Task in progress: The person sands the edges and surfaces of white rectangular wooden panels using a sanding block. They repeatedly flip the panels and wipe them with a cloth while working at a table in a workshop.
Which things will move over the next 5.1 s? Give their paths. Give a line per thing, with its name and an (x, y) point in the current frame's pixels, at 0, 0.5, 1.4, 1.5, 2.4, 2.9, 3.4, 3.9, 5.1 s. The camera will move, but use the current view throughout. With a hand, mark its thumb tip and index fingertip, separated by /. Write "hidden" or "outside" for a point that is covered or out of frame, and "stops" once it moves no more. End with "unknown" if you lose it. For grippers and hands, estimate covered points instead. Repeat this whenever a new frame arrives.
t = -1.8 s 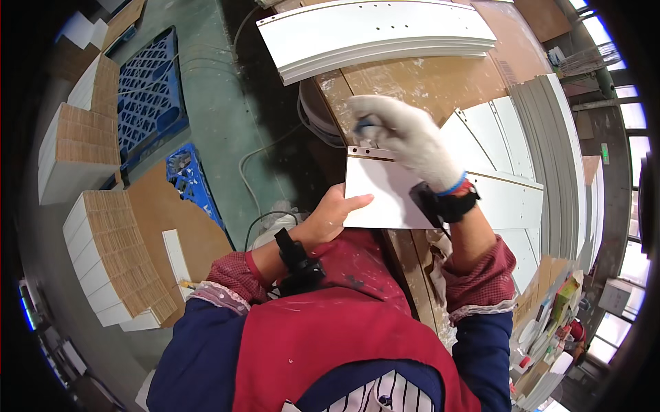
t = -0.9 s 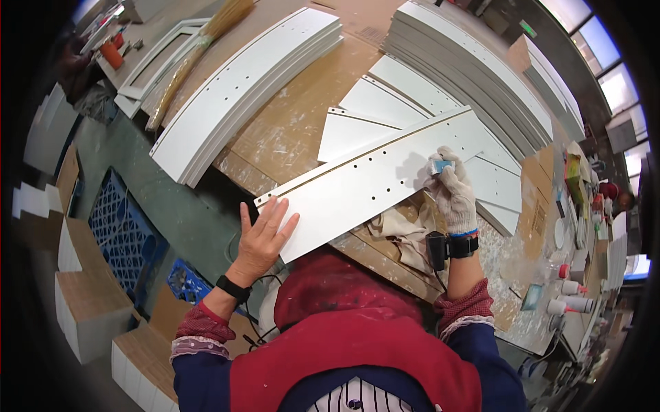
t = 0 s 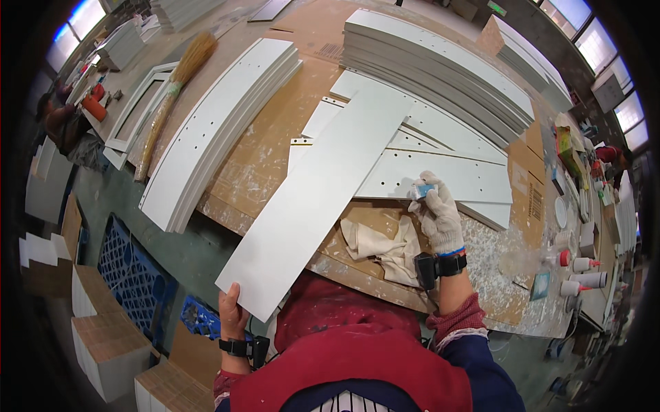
white drilled wooden panel: (318, 194) (324, 189) (331, 184) (325, 184) (316, 205) (320, 203) (327, 197) (324, 199) (306, 204)
small blue sanding block: (424, 190) (435, 125) (432, 92) (420, 98) (391, 219) (331, 277) (294, 314) (424, 236) (460, 220)
left hand: (235, 284)/(240, 268) (250, 291)/(253, 274) (249, 293)/(245, 276) (249, 295)/(244, 277) (246, 275)/(260, 256) (260, 277)/(265, 254) (266, 278)/(270, 256) (265, 279)/(270, 253) (211, 307)/(185, 292)
right hand: (431, 191)/(425, 175) (433, 125)/(434, 118) (425, 92)/(433, 86) (416, 99)/(422, 91) (388, 221)/(382, 199) (328, 290)/(318, 263) (292, 324)/(278, 309) (406, 240)/(410, 229) (336, 200)/(331, 193)

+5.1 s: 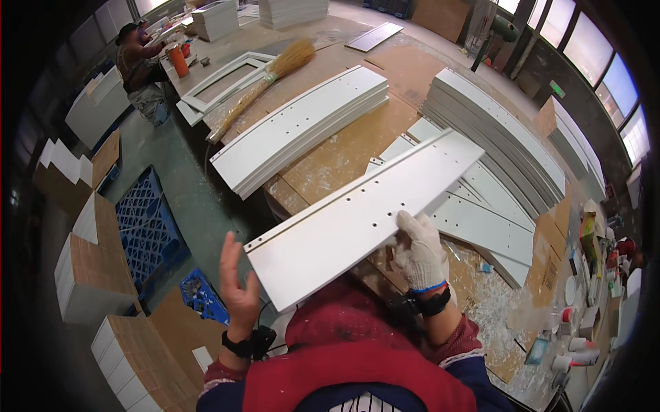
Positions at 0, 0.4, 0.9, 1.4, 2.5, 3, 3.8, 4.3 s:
white drilled wooden panel: (371, 211) (296, 133) (295, 120) (288, 119) stops
white drilled wooden panel: (469, 221) (469, 221) (469, 221) (469, 221) (425, 214) (415, 217) (403, 229) (404, 229)
cream wiping cloth: (422, 270) (422, 270) (422, 270) (422, 270) (431, 257) (428, 218) (491, 178) (492, 185)
left hand: (256, 268)/(237, 244) (227, 198)/(233, 195) (220, 169)/(221, 183) (212, 166)/(202, 166) (300, 224)/(308, 222) (310, 256)/(314, 245) (296, 271)/(295, 260) (291, 269)/(290, 258)
right hand: (404, 211)/(400, 206) (311, 130)/(313, 133) (321, 144)/(323, 156) (457, 208)/(450, 210) (426, 278)/(440, 247) (438, 231)/(440, 219) (485, 191)/(487, 186) (491, 178)/(493, 175)

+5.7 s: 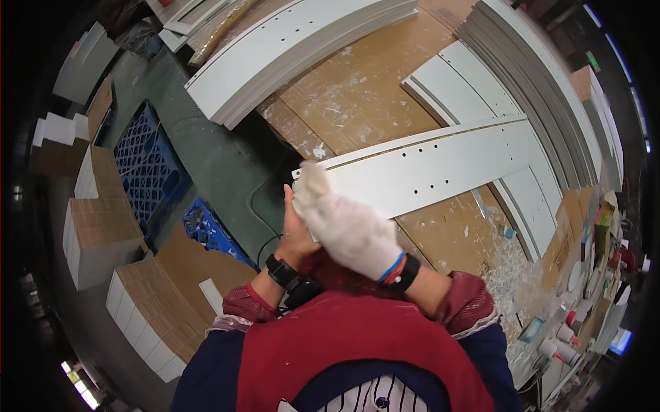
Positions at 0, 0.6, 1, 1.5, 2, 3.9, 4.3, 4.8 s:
white drilled wooden panel: (425, 170) (408, 177) (415, 174) (424, 172) (436, 169) (429, 170) (431, 170) (444, 163)
cream wiping cloth: (312, 185) (398, 133) (315, 237) (470, 240) stops
thin metal scraper blade: (482, 204) (482, 204) (482, 204) (482, 204) (481, 201) (351, 163) (333, 177) (313, 193)
left hand: (286, 186)/(327, 178) (300, 178)/(336, 170) (293, 179)/(336, 174) (325, 199)/(338, 187) (342, 200)/(353, 190) (383, 218)/(388, 195) (381, 215)/(385, 194) (367, 229)/(374, 203)
right hand: (328, 227)/(322, 218) (400, 164)/(393, 127) (339, 268)/(331, 252) (495, 244)/(502, 230) (496, 223)/(502, 216) (362, 183)/(354, 168) (353, 191)/(347, 178) (338, 204)/(335, 195)

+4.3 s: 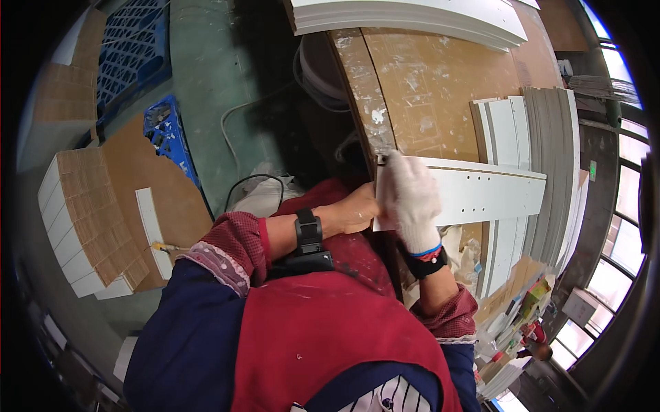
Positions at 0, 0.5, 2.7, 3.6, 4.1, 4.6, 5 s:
white drilled wooden panel: (464, 193) (470, 190) (394, 157) (388, 155) (404, 159) (412, 162) (428, 158)
thin metal scraper blade: (385, 151) (361, 157) (502, 194) (511, 165) (534, 185) (526, 199) (527, 203)
left hand: (399, 208)/(407, 188) (377, 213)/(391, 190) (261, 141)/(271, 137) (264, 137)/(272, 131) (269, 143)/(278, 134) (263, 182)/(263, 105) (256, 133)/(280, 102)
right hand: (390, 174)/(391, 158) (378, 183)/(378, 171) (493, 210)/(491, 208) (505, 178)/(505, 175) (526, 191)/(526, 189) (520, 201)/(512, 205) (521, 203)/(513, 203)

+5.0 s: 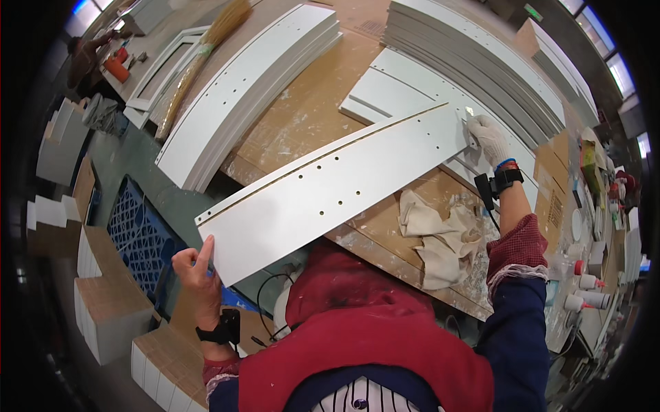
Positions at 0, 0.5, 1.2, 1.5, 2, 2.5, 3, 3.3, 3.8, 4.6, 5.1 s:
white drilled wooden panel: (335, 185) (341, 166) (345, 171) (351, 172) (353, 184) (350, 186) (360, 173) (353, 173) (357, 171) (356, 172) (363, 168)
thin metal scraper blade: (470, 115) (489, 114) (393, 119) (435, 82) (420, 73) (404, 73) hidden hidden hidden (393, 129) (323, 239)
left hand: (219, 261)/(209, 241) (224, 242)/(237, 229) (256, 255)/(267, 248) (255, 255)/(262, 245) (246, 263)/(250, 252) (243, 264)/(246, 253) (252, 260)/(251, 248) (274, 240)/(276, 228) (312, 228)/(313, 207) (275, 215)/(308, 198) (266, 218)/(310, 202)
right hand: (470, 121)/(468, 127) (488, 122)/(482, 126) (410, 130)/(413, 130) (440, 93)/(443, 93) (432, 84)/(432, 83) (418, 82)/(416, 80) (454, 86)/(455, 83) (447, 79)/(452, 77) (365, 134)/(362, 135) (399, 137)/(407, 138) (337, 249)/(334, 241)

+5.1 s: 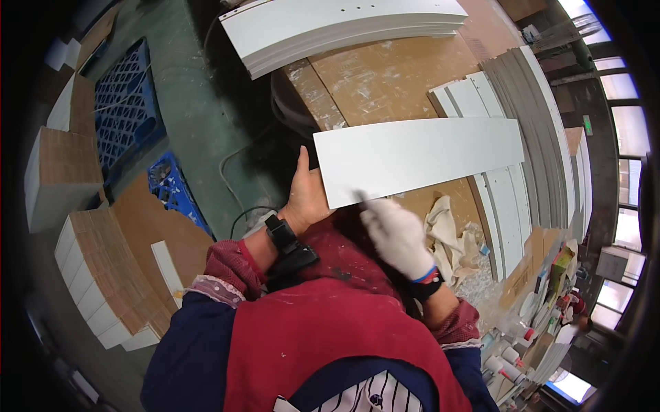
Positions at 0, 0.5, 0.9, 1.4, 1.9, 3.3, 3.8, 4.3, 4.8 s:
white drilled wooden panel: (425, 154) (430, 152) (445, 196) (429, 168) outside outside (338, 2) (369, 1) (351, 17)
thin metal scraper blade: (362, 198) (457, 214) hidden hidden hidden (458, 213) stops
left hand: (301, 145)/(353, 154) (339, 177)/(345, 158) (337, 211)/(357, 197) (281, 186)/(308, 160) (221, 44)/(235, 30) (235, 31)/(243, 29) (232, 36)/(225, 53) (243, 47)/(216, 36) (227, 55)/(204, 47)
right hand: (370, 215)/(370, 205) (467, 215)/(468, 213) (489, 200)/(482, 188) (477, 177)/(472, 161) (435, 138)/(417, 131) (430, 186)/(417, 181) (440, 155)/(430, 150) (317, 32)/outside (473, 17)/(482, 29)

